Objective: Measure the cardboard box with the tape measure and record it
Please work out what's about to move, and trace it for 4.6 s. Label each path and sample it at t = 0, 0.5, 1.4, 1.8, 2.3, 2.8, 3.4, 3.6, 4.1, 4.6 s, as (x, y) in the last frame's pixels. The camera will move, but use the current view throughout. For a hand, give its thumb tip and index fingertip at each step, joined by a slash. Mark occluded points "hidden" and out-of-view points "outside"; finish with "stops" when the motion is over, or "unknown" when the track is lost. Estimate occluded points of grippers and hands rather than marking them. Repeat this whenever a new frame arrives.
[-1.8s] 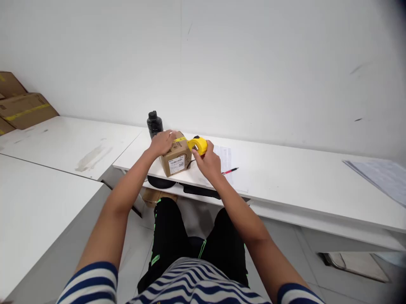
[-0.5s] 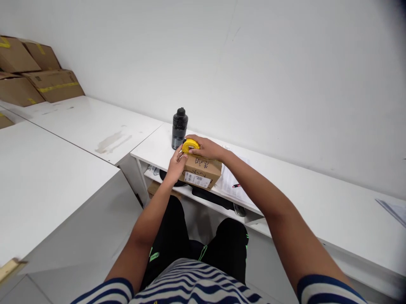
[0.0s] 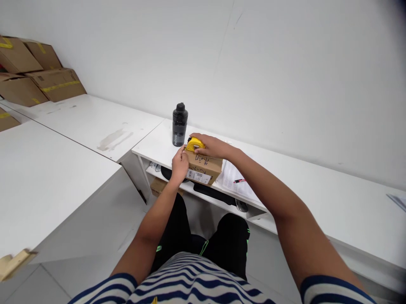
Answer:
small cardboard box with yellow tape: (204, 166) (202, 160) (200, 159) (202, 161) (205, 167) (201, 160) (200, 154) stops
yellow tape measure: (195, 144) (237, 156) (241, 156) (218, 149) (189, 142) (229, 153) (244, 206) (238, 202) stops
red and black pen: (240, 181) (240, 181) (240, 181) (240, 181) (240, 181) (240, 181) (240, 181) (240, 181) (243, 172) (274, 193)
left hand: (184, 151)/(187, 143) (183, 149)/(186, 143) (183, 148)/(187, 144) (183, 149)/(187, 145) (184, 151)/(181, 143) (183, 149)/(186, 144) (247, 215)/(245, 207) (245, 209)/(239, 200) stops
right hand: (197, 151)/(190, 137) (237, 162)/(229, 148) (240, 162)/(232, 148) (218, 155)/(211, 140) (189, 148)/(183, 132) (229, 160)/(222, 144) (261, 215)/(247, 191) (265, 183)/(259, 172) (259, 176)/(254, 172) (262, 178)/(254, 185)

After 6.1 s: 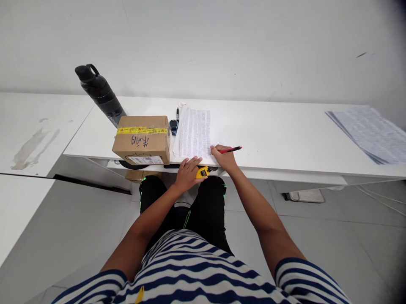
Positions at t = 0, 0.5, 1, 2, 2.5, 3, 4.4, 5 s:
yellow tape measure: (202, 172) (201, 172) (202, 172) (199, 180) (169, 170) (208, 130) (148, 107) (149, 108)
red and black pen: (228, 149) (228, 149) (228, 150) (201, 139) stops
left hand: (206, 177)/(199, 171) (205, 177)/(200, 172) (205, 177)/(199, 172) (204, 195)/(194, 174) (155, 177)/(158, 170) (90, 134)/(90, 142) (148, 162)/(145, 156) (156, 148)/(154, 138)
right hand: (211, 147)/(213, 155) (211, 147)/(217, 156) (213, 147)/(220, 155) (207, 148)/(206, 137) (166, 186)/(163, 163) (208, 139)/(209, 122) (159, 104)/(152, 106) (156, 105)/(148, 105)

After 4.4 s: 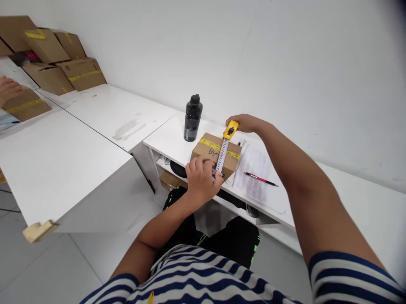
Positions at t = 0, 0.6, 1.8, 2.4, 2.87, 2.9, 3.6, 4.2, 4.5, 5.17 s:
small cardboard box with yellow tape: (216, 157) (216, 157) (212, 153) (197, 149) (198, 149) (198, 149) (200, 146) (201, 146) (201, 147) (213, 154)
yellow tape measure: (231, 129) (230, 130) (259, 144) (193, 127) (195, 132) (197, 133) (229, 135) (232, 138) (231, 139) (220, 124)
left hand: (216, 172)/(214, 166) (224, 163)/(224, 155) (211, 167)/(207, 150) (185, 150)/(177, 140) (187, 143)/(182, 132) (187, 142)/(183, 132) (187, 139)/(185, 132) (187, 137)/(187, 130) (187, 137)/(186, 131) (203, 145)/(191, 135)
right hand: (235, 129)/(227, 128) (233, 129)/(225, 127) (248, 147)/(257, 140) (186, 129)/(187, 116) (189, 135)/(188, 125) (191, 135)/(190, 125) (221, 140)/(222, 131) (225, 143)/(226, 134) (225, 143)/(226, 134) (215, 121)/(219, 117)

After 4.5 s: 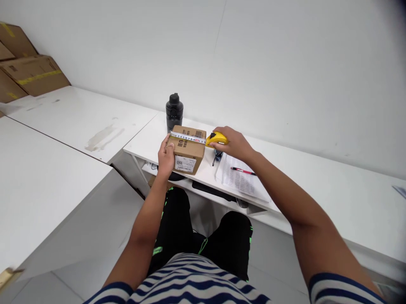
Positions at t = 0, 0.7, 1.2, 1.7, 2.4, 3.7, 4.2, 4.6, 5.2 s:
small cardboard box with yellow tape: (187, 149) (200, 156) (201, 157) (200, 153) hidden (200, 154) (200, 149) stops
yellow tape measure: (216, 139) (204, 124) (198, 126) (224, 147) (227, 154) (238, 160) (235, 167) (245, 202) (242, 200)
red and black pen: (243, 171) (243, 171) (243, 171) (243, 171) (243, 171) (243, 171) (243, 171) (243, 171) (283, 192)
left hand: (172, 142)/(170, 134) (189, 148)/(176, 139) (192, 144)/(179, 136) (191, 143)/(178, 133) unknown
right hand: (211, 144)/(211, 134) (198, 123)/(201, 117) (188, 126)/(195, 112) (216, 150)/(223, 135) (220, 156)/(229, 146) (229, 163)/(243, 145) (235, 167)/(245, 153) (266, 174)/(264, 168) (269, 177)/(260, 183)

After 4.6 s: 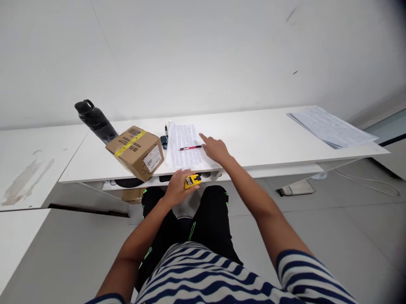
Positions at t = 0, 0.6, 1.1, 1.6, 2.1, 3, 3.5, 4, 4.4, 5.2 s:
yellow tape measure: (192, 180) (196, 178) (198, 177) (198, 177) (198, 178) (197, 179) (198, 179) (197, 177) (189, 189) (150, 113)
red and black pen: (192, 147) (217, 158) (215, 156) (215, 155) (216, 156) (216, 157) (218, 155) (204, 156) (187, 150) (187, 150)
left hand: (198, 186)/(194, 176) (201, 182)/(197, 173) (201, 181)/(197, 173) (202, 181)/(197, 171) (202, 181)/(197, 173) (201, 183)/(197, 173) (202, 183)/(198, 174) (199, 180)/(196, 168) (195, 200)/(185, 177) (106, 161)/(103, 171)
right hand: (202, 148)/(201, 144) (203, 151)/(201, 158) (200, 155)/(207, 162) (201, 154)/(208, 162) (201, 154)/(209, 162) (202, 155)/(210, 163) (202, 154)/(208, 162) (209, 149)/(210, 142) (200, 192)/(184, 178) (152, 121)/(150, 107)

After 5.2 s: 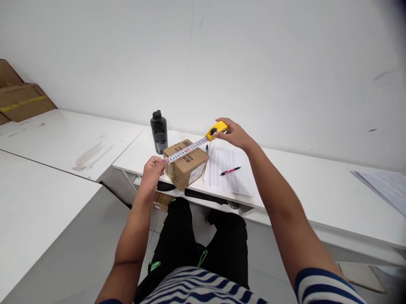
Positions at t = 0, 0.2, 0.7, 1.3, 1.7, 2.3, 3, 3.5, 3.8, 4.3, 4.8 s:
small cardboard box with yellow tape: (186, 164) (186, 164) (186, 163) (188, 164) (188, 164) (186, 163) (189, 165) (176, 165) (176, 164) (178, 168) (178, 167)
yellow tape measure: (217, 130) (207, 137) (207, 139) (206, 138) (209, 157) (202, 162) (219, 155) (193, 153) (173, 143) (166, 148) (188, 152)
left hand: (169, 158)/(162, 165) (173, 158)/(162, 158) (174, 154)/(162, 153) (165, 156)/(165, 165) (175, 135)/(171, 139) (181, 141)/(174, 147) (198, 166)/(189, 150) (169, 183)/(160, 166) (168, 164)/(158, 152) (167, 160)/(160, 150) (166, 161)/(163, 151)
right hand: (213, 136)/(213, 123) (206, 141)/(204, 130) (205, 143)/(204, 130) (202, 145)/(207, 130) (199, 158)/(211, 151) (195, 163)/(204, 154) (215, 154)/(223, 148) (193, 150)/(196, 144) (169, 148)/(169, 136) (163, 153)/(161, 143) (185, 155)/(184, 147)

